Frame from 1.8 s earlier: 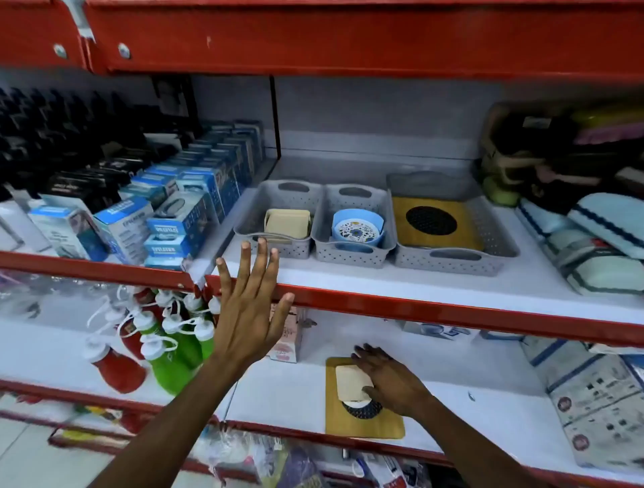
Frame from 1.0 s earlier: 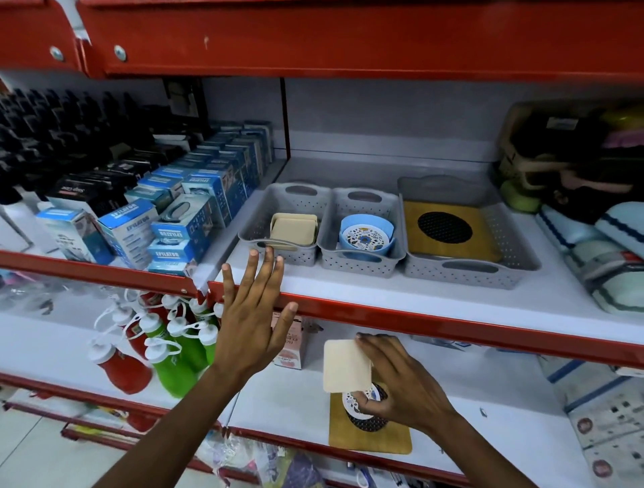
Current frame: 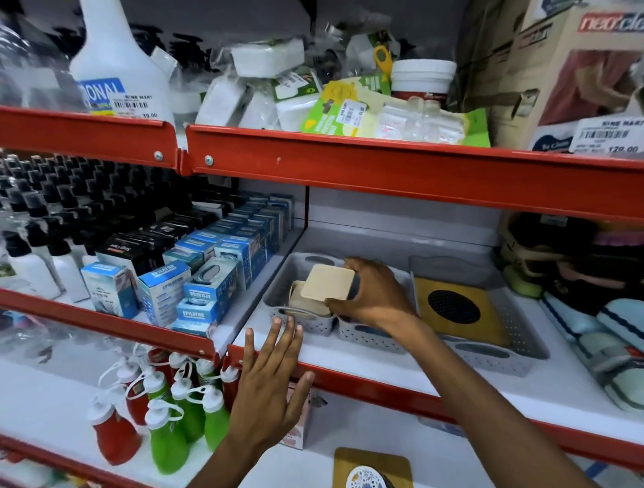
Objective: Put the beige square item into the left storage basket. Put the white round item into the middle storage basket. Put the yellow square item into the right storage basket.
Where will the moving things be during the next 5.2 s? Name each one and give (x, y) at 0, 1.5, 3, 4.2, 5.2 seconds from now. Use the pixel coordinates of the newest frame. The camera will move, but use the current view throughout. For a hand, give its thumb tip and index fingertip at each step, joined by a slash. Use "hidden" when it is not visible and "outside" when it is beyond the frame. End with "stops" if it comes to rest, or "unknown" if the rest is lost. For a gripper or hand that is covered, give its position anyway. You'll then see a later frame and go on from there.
beige square coaster: (328, 283) (310, 298) stops
white round patterned coaster: (366, 482) outside (378, 339) (380, 307) (385, 308)
yellow square trivet with black mesh center: (372, 477) (372, 477) (372, 477) (372, 477) outside
left hand: (310, 371)/(301, 327) (309, 367)/(299, 327) (310, 368)/(300, 328) (312, 368)/(302, 325) outside/(332, 478)
right hand: (326, 307)/(342, 278) outside/(366, 444) (364, 370)/(397, 319) (383, 310)/(384, 309) outside

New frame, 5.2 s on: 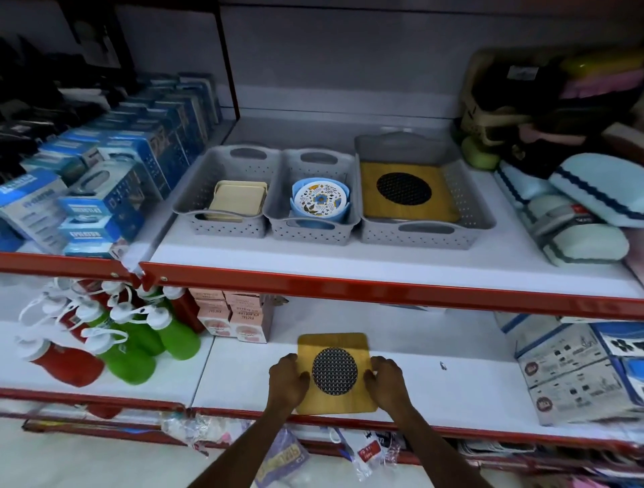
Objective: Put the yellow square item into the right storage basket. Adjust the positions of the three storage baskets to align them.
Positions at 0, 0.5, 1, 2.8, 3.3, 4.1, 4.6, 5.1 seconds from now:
beige square coaster: (238, 198) (238, 198) (238, 198) (238, 198) (238, 198) (238, 198) (230, 193) (199, 211)
white round patterned coaster: (321, 199) (321, 199) (321, 199) (321, 199) (321, 199) (314, 201) (309, 210) (304, 219)
yellow square trivet with black mesh center: (335, 371) (327, 346) (342, 220) (411, 184) (403, 182) stops
left hand: (306, 376)/(296, 361) (279, 354)/(279, 340) (272, 224)/(265, 189) (391, 206)/(393, 211) (356, 165)/(372, 171) (284, 189)/(305, 198) (212, 191)/(232, 199) (207, 196)/(231, 196)
right hand: (369, 372)/(369, 366) (383, 353)/(382, 346) (420, 227)/(426, 202) (441, 215)/(436, 216) (419, 198)/(403, 193) (335, 201)/(333, 210) (248, 200)/(260, 220) (262, 197)/(265, 195)

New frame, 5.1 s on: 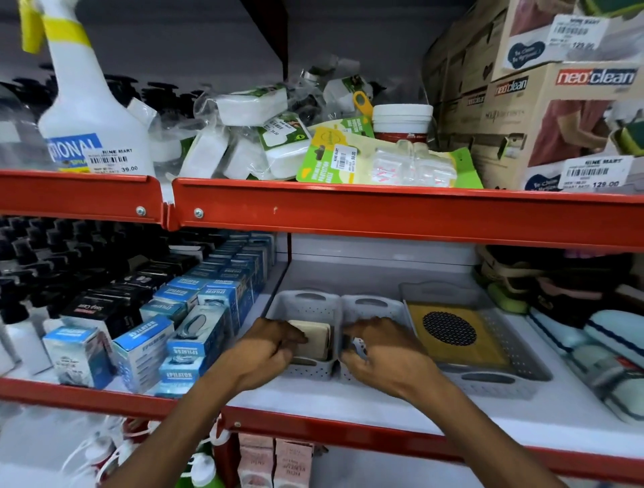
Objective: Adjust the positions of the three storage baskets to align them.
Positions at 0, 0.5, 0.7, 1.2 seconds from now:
small gray perforated basket: (302, 333) (295, 355) (292, 363) (296, 361)
small gray perforated basket: (374, 333) (377, 357) (376, 367) (381, 369)
left hand: (292, 344)/(306, 340) (290, 386)/(311, 383) (286, 400)/(306, 400) (308, 411)/(320, 398)
right hand: (344, 348)/(342, 344) (377, 400)/(359, 388) (375, 418)/(353, 405) (457, 385)/(442, 374)

